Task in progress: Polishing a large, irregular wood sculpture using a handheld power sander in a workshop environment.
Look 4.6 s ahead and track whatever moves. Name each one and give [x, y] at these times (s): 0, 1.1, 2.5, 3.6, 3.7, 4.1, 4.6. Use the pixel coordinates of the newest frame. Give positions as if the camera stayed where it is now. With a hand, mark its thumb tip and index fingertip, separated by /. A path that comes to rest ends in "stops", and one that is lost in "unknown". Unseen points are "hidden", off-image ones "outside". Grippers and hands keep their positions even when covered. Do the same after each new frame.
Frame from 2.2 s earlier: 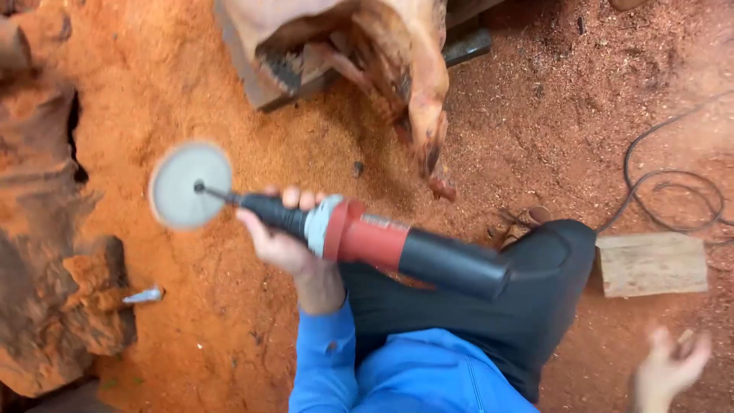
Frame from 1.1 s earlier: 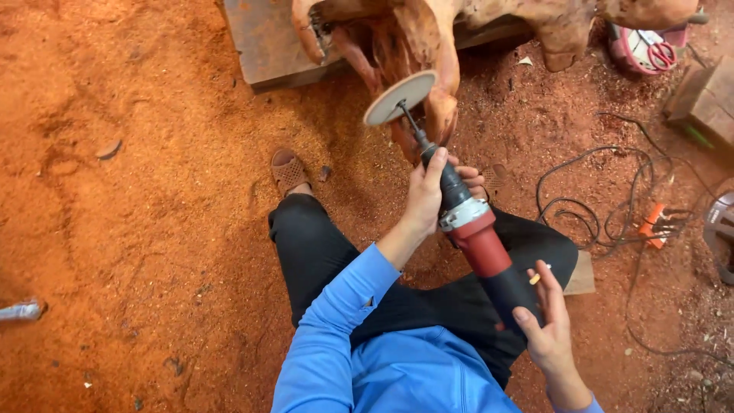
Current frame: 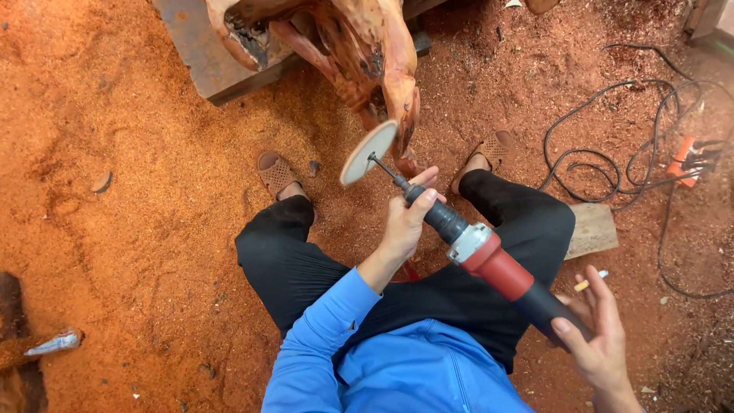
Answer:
red and black power sander: [481, 251] [417, 249] [386, 251] hidden hidden [445, 234] [443, 260]
cigarette: [591, 280] hidden hidden [566, 255] [568, 257] [575, 255] [575, 255]
left hand: [433, 191]/[436, 170] [382, 200]/[379, 201] [351, 199]/[366, 199] unknown
right hand: [559, 322]/[592, 269] outside/[683, 318] unknown

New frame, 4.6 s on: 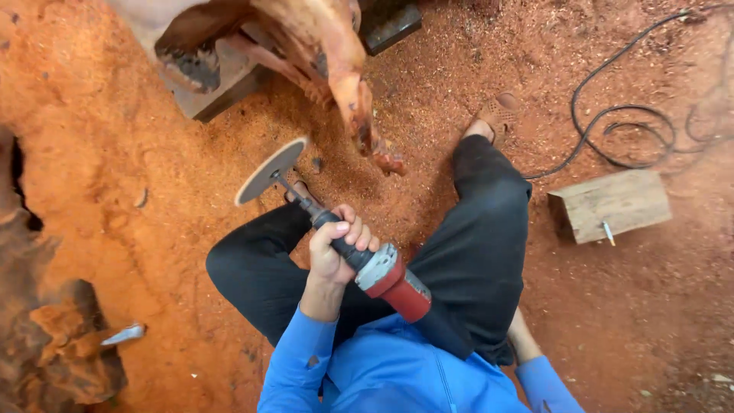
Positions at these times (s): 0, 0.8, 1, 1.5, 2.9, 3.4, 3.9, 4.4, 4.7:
red and black power sander: [387, 279] [367, 253] [358, 248] [350, 250] [335, 229] [344, 233] [338, 220] [344, 219] [361, 228]
left hand: [349, 226]/[349, 222] [351, 180]/[349, 151] [345, 179]/[351, 151] [333, 183]/[338, 183] [334, 155]/[340, 165] [349, 160]/[348, 170] [339, 146]/[339, 155] [341, 142]/[337, 148] [379, 164]/[367, 168]
right hand: [505, 288]/[501, 286] [388, 353]/[408, 284] [381, 347]/[399, 279] [377, 346]/[394, 279] [355, 332]/[371, 261] [355, 338]/[376, 265] [351, 326]/[370, 250] [364, 328]/[379, 250] [348, 343]/[389, 264]

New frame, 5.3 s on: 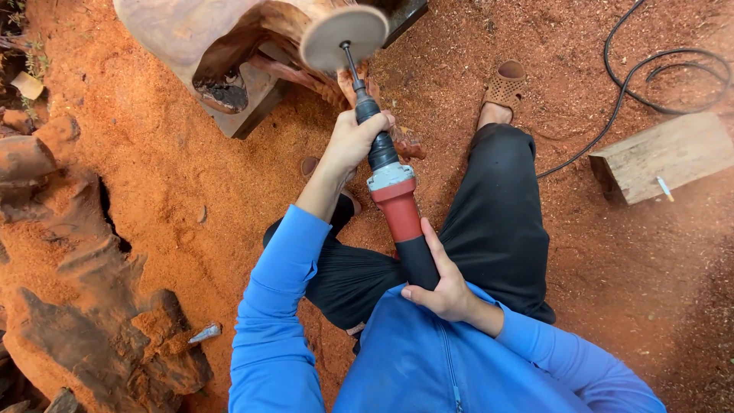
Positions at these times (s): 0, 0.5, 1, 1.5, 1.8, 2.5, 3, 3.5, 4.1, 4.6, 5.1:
red and black power sander: [393, 188] [387, 188] [388, 192] [385, 180] [382, 174] [380, 168] [370, 161] [375, 157] [367, 150] [380, 203] [360, 154]
left hand: [395, 121]/[393, 120] [385, 119]/[386, 114] [387, 123]/[387, 115] [382, 110]/[384, 112] [376, 103]/[377, 107] [362, 97]/[366, 101] [358, 93]/[359, 97] [367, 88]/[367, 91] [354, 87]/[356, 92] [345, 143]/[351, 150] [330, 90]/[329, 88]
right hand: [404, 291]/[426, 218] [405, 280]/[422, 205] [409, 289]/[423, 219] [405, 280]/[419, 207] [406, 273]/[417, 202] [408, 260]/[418, 190] [398, 258]/[405, 188] [398, 261]/[409, 188] [400, 249]/[404, 180] [429, 284]/[423, 217] [399, 234]/[395, 170]

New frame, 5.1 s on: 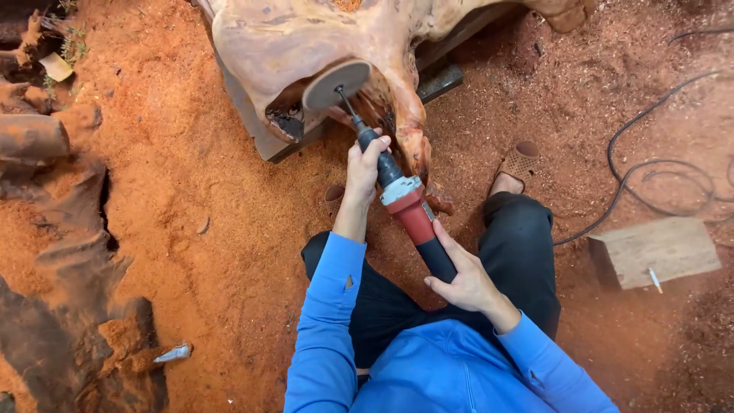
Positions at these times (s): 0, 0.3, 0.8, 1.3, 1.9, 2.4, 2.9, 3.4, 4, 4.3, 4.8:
red and black power sander: [405, 200] [408, 202] [390, 204] [383, 209] [388, 204] [389, 211] [392, 215] [400, 214] [408, 245] [408, 272] [400, 244]
left hand: [390, 138]/[384, 134] [390, 143]/[390, 134] [383, 142]/[388, 139] [382, 150]/[369, 133] [387, 147]/[383, 150] [389, 150]/[385, 153] [386, 151]/[383, 132] [390, 146]/[394, 156] [385, 182]/[397, 190] [376, 207]/[395, 215] [370, 182]/[393, 188]
right hand: [428, 282]/[436, 220] [432, 283]/[438, 223] [405, 287]/[421, 230] [388, 273]/[409, 220] [393, 263]/[410, 213] [394, 274]/[412, 220] [392, 282]/[414, 222] [410, 299]/[429, 232] [433, 327]/[438, 262] outside/[429, 399] [427, 323]/[428, 260]

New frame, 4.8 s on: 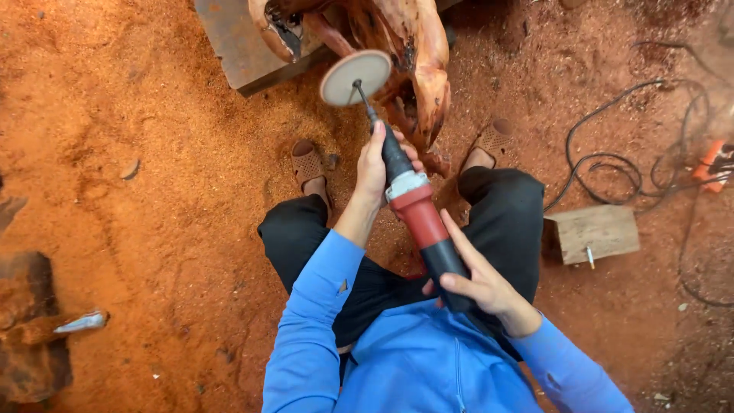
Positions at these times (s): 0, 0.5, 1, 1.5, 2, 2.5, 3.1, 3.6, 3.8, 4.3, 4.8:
red and black power sander: [411, 196] [419, 189] [427, 208] [428, 221] [433, 232] [435, 230] [431, 210] [428, 204] [429, 210] [424, 199] [438, 233]
left hand: [380, 123]/[402, 136] [398, 114]/[414, 131] [408, 135]/[425, 140] [411, 145]/[420, 161] [420, 156]/[429, 160] [427, 161]/[436, 158] [418, 140]/[430, 154] [416, 133]/[423, 155] [416, 138]/[428, 147] [417, 123]/[425, 139] [427, 160]/[439, 142]
right hand: [441, 280]/[442, 215] [442, 278]/[449, 214] [442, 295]/[459, 227] [449, 310]/[457, 240] [448, 320]/[459, 252] [451, 323]/[461, 252] [450, 302]/[458, 234] [445, 295]/[453, 228] [448, 302]/[456, 235] [437, 290]/[448, 220] [455, 324]/[468, 253]

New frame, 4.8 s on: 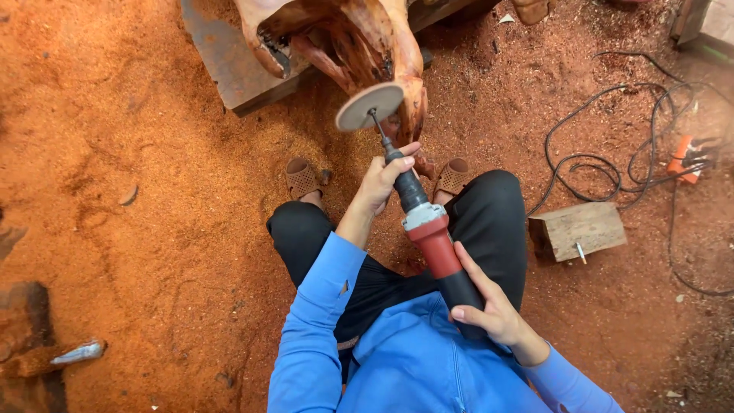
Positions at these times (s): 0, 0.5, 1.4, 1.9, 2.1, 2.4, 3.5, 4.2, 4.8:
red and black power sander: [428, 226] [447, 213] [472, 221] [483, 223] [476, 219] [480, 231] [475, 242] [468, 249] [460, 248]
left hand: [412, 159]/[422, 144] [440, 143]/[437, 155] [459, 148]/[452, 151] [462, 157]/[455, 166] [456, 154]/[450, 150] [451, 167]/[439, 141] [443, 183]/[447, 181] [442, 187]/[453, 178] [434, 185]/[443, 177]
right hand: [450, 310]/[458, 243] [473, 306]/[475, 238] [506, 309]/[502, 237] [520, 309]/[512, 238] [515, 307]/[507, 237] [517, 314]/[509, 246] [510, 331]/[504, 263] [498, 347]/[498, 273] [498, 341]/[496, 266]

